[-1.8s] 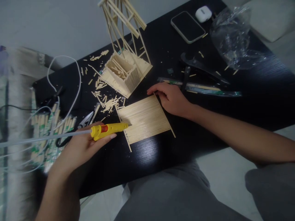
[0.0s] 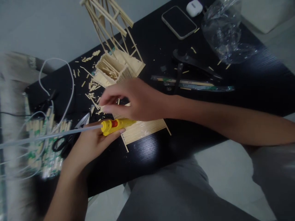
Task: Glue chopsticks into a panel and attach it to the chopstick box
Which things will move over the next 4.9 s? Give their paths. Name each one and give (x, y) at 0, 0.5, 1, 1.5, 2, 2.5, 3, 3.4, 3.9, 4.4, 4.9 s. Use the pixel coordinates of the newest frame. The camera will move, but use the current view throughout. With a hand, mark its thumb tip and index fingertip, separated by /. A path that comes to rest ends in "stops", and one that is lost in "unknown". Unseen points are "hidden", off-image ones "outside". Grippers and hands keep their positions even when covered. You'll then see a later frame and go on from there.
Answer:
yellow hot glue gun: (116, 125) (110, 132) (118, 126) (121, 123) (129, 120) (136, 116) (139, 117) (122, 124) (93, 134) (93, 135) (103, 131)
left hand: (122, 132)/(120, 130) (121, 132)/(112, 134) (124, 131)/(121, 130) (128, 129)/(125, 128) (135, 126)/(132, 125) (143, 122)/(139, 122) (145, 122)/(139, 122) (127, 130)/(124, 131) (104, 138)/(100, 135) (103, 140)/(100, 139) (111, 136)/(111, 134)
right hand: (103, 110)/(106, 114) (80, 135)/(85, 133) (124, 97)/(126, 101) (148, 93)/(139, 90) (155, 98)/(139, 90) (156, 96)/(141, 91) (154, 96)/(140, 92) stops

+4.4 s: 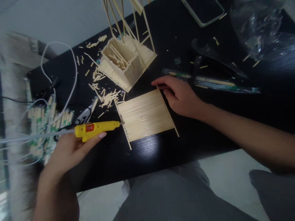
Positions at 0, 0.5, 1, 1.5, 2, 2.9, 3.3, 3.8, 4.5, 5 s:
yellow hot glue gun: (95, 129) (105, 126) (116, 121) (120, 121) (113, 124) (100, 129) (110, 127) (117, 123) (128, 118) (136, 115)
left hand: (105, 135)/(102, 133) (114, 132)/(114, 129) (124, 128)/(122, 123) (129, 127)/(126, 121) unknown
right hand: (162, 90)/(150, 86) (163, 91)/(150, 86) (164, 90)/(151, 86) (155, 93)/(145, 92) (79, 124)/(87, 130) (157, 94)/(149, 92) (163, 93)/(147, 88) (164, 93)/(149, 90) stops

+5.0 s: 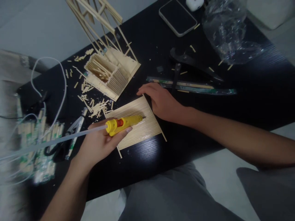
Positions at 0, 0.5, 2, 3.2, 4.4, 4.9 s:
yellow hot glue gun: (123, 123) (131, 119) (85, 139) (91, 136) hidden (112, 127)
left hand: (129, 129)/(125, 131) (136, 126)/(131, 129) (95, 143)/(93, 142) (102, 141)/(101, 139) unknown

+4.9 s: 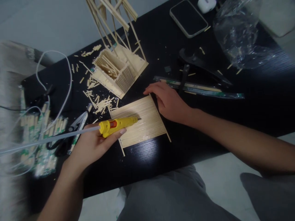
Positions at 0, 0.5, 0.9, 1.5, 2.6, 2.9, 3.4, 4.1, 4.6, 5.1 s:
yellow hot glue gun: (117, 125) (119, 123) (125, 120) (135, 116) (85, 134) (87, 135) (88, 134) (95, 132) (103, 129) (107, 128)
left hand: (124, 131)/(124, 126) (126, 130)/(125, 127) (131, 127)/(129, 125) (141, 123)/(137, 123) (96, 139)/(94, 136) (97, 140)/(95, 137) (96, 139)/(93, 138) (103, 137)/(101, 136) (111, 134)/(111, 132) (114, 133)/(112, 132)

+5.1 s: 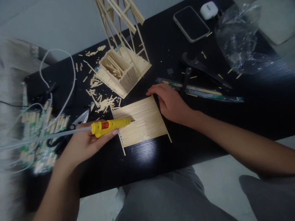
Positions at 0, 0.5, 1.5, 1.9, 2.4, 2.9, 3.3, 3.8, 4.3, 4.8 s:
yellow hot glue gun: (109, 126) (111, 125) (123, 121) (127, 119) (129, 119) (135, 116) (140, 114) (111, 124) (90, 130) (91, 130)
left hand: (116, 132)/(114, 131) (119, 131)/(117, 128) (129, 127)/(126, 125) (132, 126)/(130, 125) (135, 126)/(133, 124) (141, 123)/(137, 123) (147, 121)/(142, 120) (116, 133)/(116, 130) (95, 137)/(94, 135) (99, 137)/(99, 135)

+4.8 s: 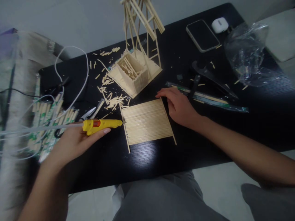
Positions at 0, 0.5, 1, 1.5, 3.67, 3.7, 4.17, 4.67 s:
yellow hot glue gun: (100, 125) (104, 124) (113, 122) (115, 122) (131, 117) (131, 117) (140, 113) (147, 111)
left hand: (108, 132)/(106, 130) (110, 131)/(109, 131) (121, 128)/(120, 125) (122, 128)/(122, 123) (138, 123)/(134, 121) (138, 123)/(134, 121) (148, 120)/(142, 117) (154, 118)/(146, 118)

